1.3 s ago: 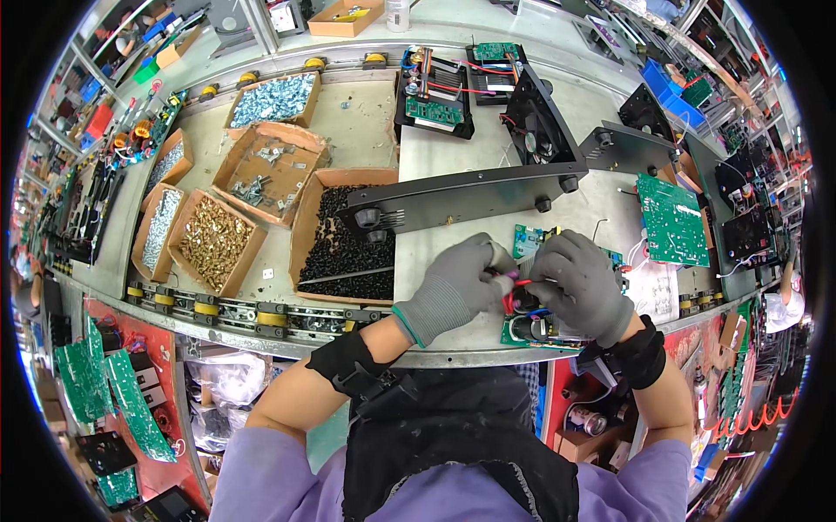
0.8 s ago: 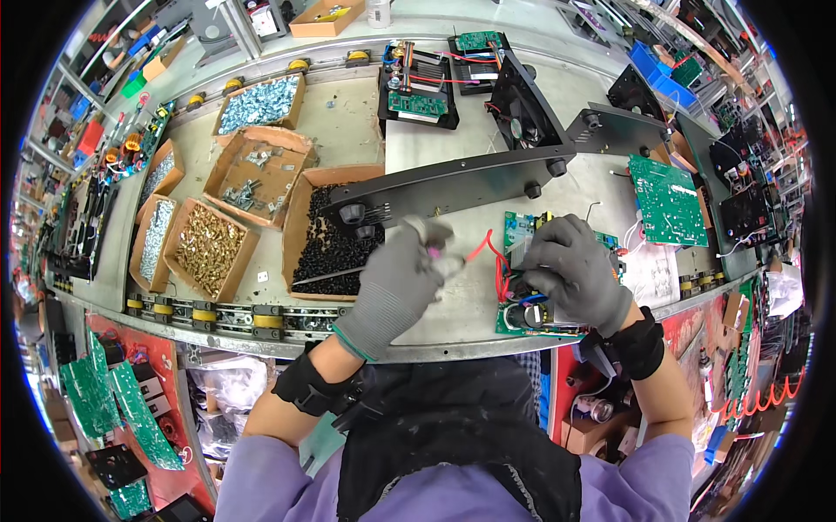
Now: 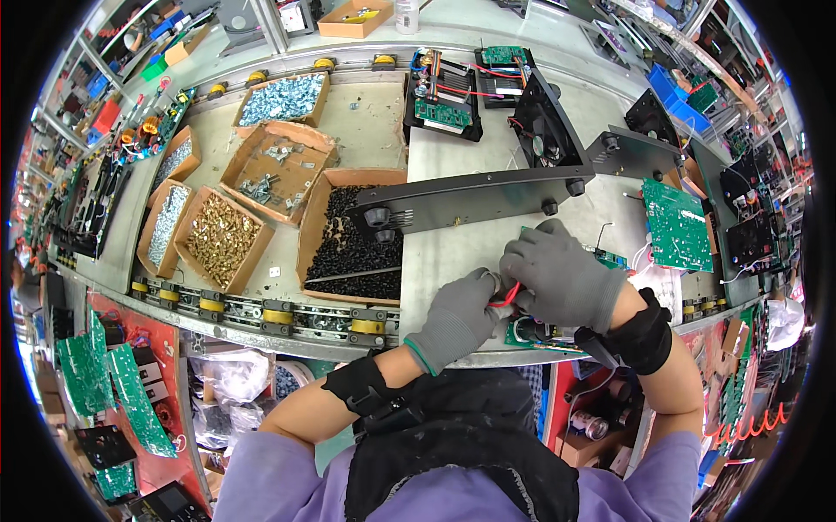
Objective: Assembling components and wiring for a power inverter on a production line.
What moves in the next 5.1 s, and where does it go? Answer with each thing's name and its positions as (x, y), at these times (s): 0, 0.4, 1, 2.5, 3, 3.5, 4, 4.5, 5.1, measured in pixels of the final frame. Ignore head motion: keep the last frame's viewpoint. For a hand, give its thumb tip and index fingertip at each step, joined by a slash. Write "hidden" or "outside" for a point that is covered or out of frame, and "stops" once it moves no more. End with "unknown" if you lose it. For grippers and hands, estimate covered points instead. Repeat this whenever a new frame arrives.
large green circuit board: (564, 292) (564, 292) (564, 292) (564, 292) (568, 297) (572, 285) (579, 279) (552, 273) (553, 268)
black metal chassis: (483, 196) (483, 196) (483, 196) (483, 196) (483, 196) (493, 181) (481, 174) stops
red wire with pink tip: (511, 295) (514, 302) (490, 270) (507, 271) (507, 271) (520, 261) (675, 246) (638, 275) (646, 267)
left hand: (508, 310)/(492, 295) (505, 318)/(486, 308) (475, 274)/(467, 263) (499, 327)/(504, 301) (480, 311)/(494, 305) (429, 196)/(447, 155) (523, 280)/(495, 239) (488, 252)/(473, 194) (295, 228)/(293, 219)
right hand: (521, 299)/(506, 276) (525, 304)/(514, 293) (534, 301)/(525, 244) (552, 313)/(558, 291) (538, 349)/(552, 308) (577, 331)/(596, 305) (597, 305)/(632, 281) (644, 350)/(637, 354) (694, 351)/(706, 340)

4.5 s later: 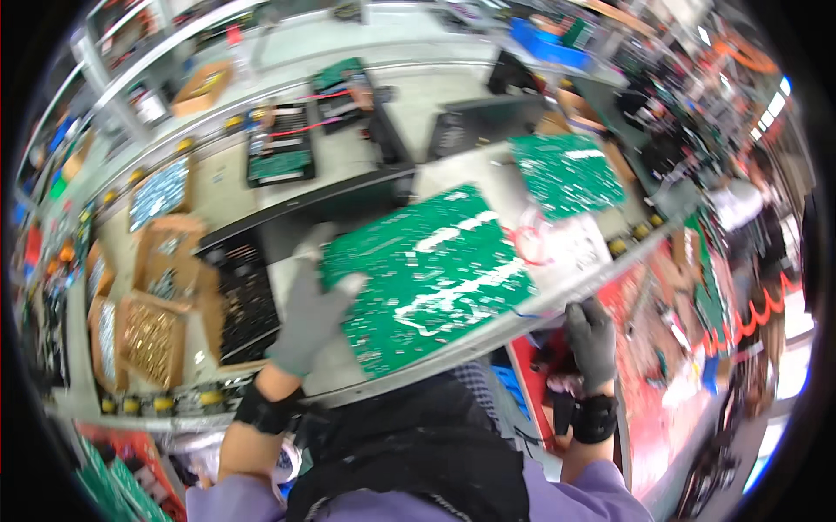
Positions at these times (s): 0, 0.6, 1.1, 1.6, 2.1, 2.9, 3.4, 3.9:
red power screwdriver: hidden hidden hidden hidden hidden (345, 439) (473, 330) (585, 279)
few small black screws: hidden hidden (276, 290) (311, 313) (309, 326) stops
left hand: (355, 281)/(324, 230) (195, 313)/(193, 305) (283, 309)/(273, 296) (318, 325)/(313, 314) (303, 314)/(308, 305) (334, 342)/(344, 326) (297, 342)/(283, 305) (202, 249)/(196, 245)
right hand: (579, 307)/(575, 312) (650, 277)/(659, 262) (677, 254)/(683, 251) (705, 287)/(705, 283) unknown

